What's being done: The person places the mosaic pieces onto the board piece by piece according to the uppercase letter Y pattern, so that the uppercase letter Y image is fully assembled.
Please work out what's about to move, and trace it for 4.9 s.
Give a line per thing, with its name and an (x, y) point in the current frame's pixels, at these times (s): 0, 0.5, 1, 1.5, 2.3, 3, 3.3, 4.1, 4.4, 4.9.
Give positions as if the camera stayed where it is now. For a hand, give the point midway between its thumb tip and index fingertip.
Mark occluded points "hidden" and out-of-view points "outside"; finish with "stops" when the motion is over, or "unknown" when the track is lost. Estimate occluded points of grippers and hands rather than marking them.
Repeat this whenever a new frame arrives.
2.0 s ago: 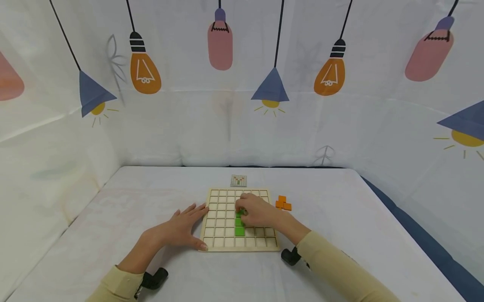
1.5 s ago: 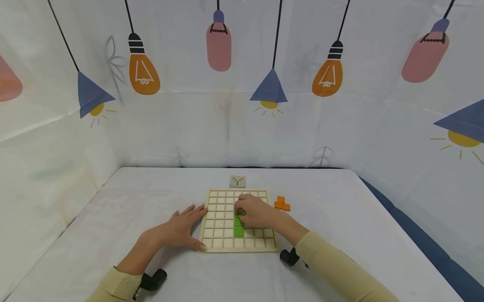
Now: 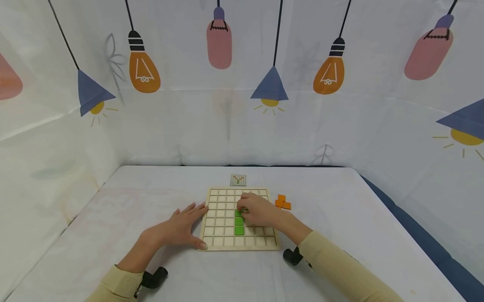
right hand: (240, 217) (243, 215) (249, 212) (260, 211) (275, 212) (279, 215) (280, 216) (281, 216) (279, 213) (271, 211)

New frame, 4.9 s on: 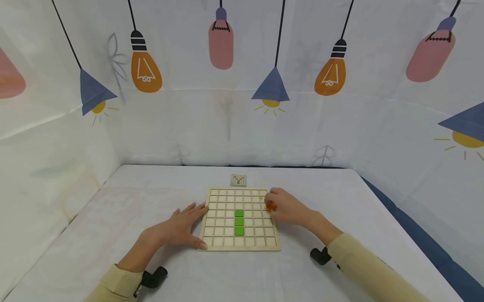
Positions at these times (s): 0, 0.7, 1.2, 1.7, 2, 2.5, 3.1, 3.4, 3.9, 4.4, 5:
orange square mosaic tile: (271, 205) (258, 201) (249, 199) (240, 195) (234, 193) (226, 192) (223, 194) (222, 195) stops
right hand: (271, 212) (257, 207) (248, 205) (239, 201) (232, 199) (224, 199) (221, 200) (220, 201) (220, 201) (222, 201) (228, 201)

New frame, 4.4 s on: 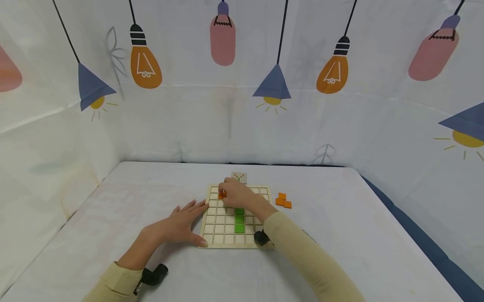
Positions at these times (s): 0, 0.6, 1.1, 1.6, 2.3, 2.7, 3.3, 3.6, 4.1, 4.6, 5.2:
right hand: (222, 199) (229, 199) (234, 201) (241, 203) (253, 204) (259, 204) (271, 204) (275, 204) (280, 205) (283, 206) (284, 207)

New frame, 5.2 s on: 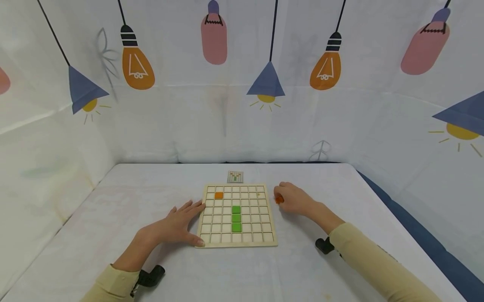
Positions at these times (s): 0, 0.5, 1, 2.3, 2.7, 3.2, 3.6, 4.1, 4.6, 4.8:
orange square mosaic tile: (280, 199) (277, 198) (270, 196) (252, 197) (247, 199) (241, 200) (237, 200) (235, 201) (232, 203) (231, 202)
right hand: (280, 205) (278, 204) (272, 200) (253, 202) (247, 203) (240, 203) (236, 204) (233, 205) (231, 206) (229, 205)

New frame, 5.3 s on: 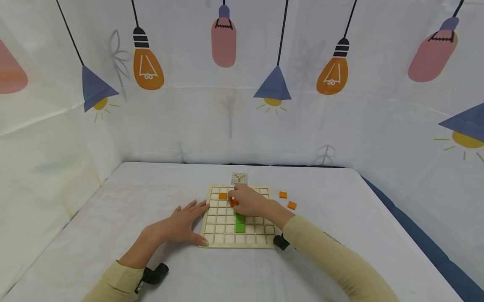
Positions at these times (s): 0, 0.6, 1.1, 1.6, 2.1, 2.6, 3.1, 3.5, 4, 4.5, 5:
right hand: (231, 206) (229, 205) (231, 206) (232, 205) (238, 206) (247, 204) (255, 202) (264, 202) (271, 199) (281, 196) (283, 195)

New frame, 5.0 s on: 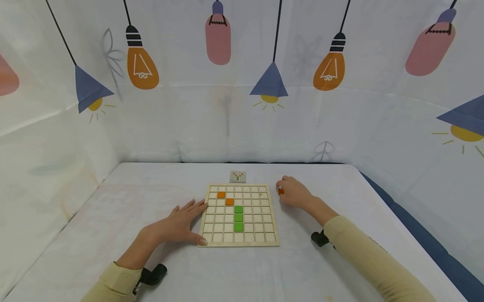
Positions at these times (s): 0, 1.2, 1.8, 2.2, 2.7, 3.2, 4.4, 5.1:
orange square mosaic tile: (281, 191) (280, 192) (273, 192) (268, 192) (262, 194) (254, 196) (246, 200) (247, 200)
right hand: (282, 192) (281, 196) (273, 196) (268, 197) (261, 199) (254, 202) (246, 205) (246, 205)

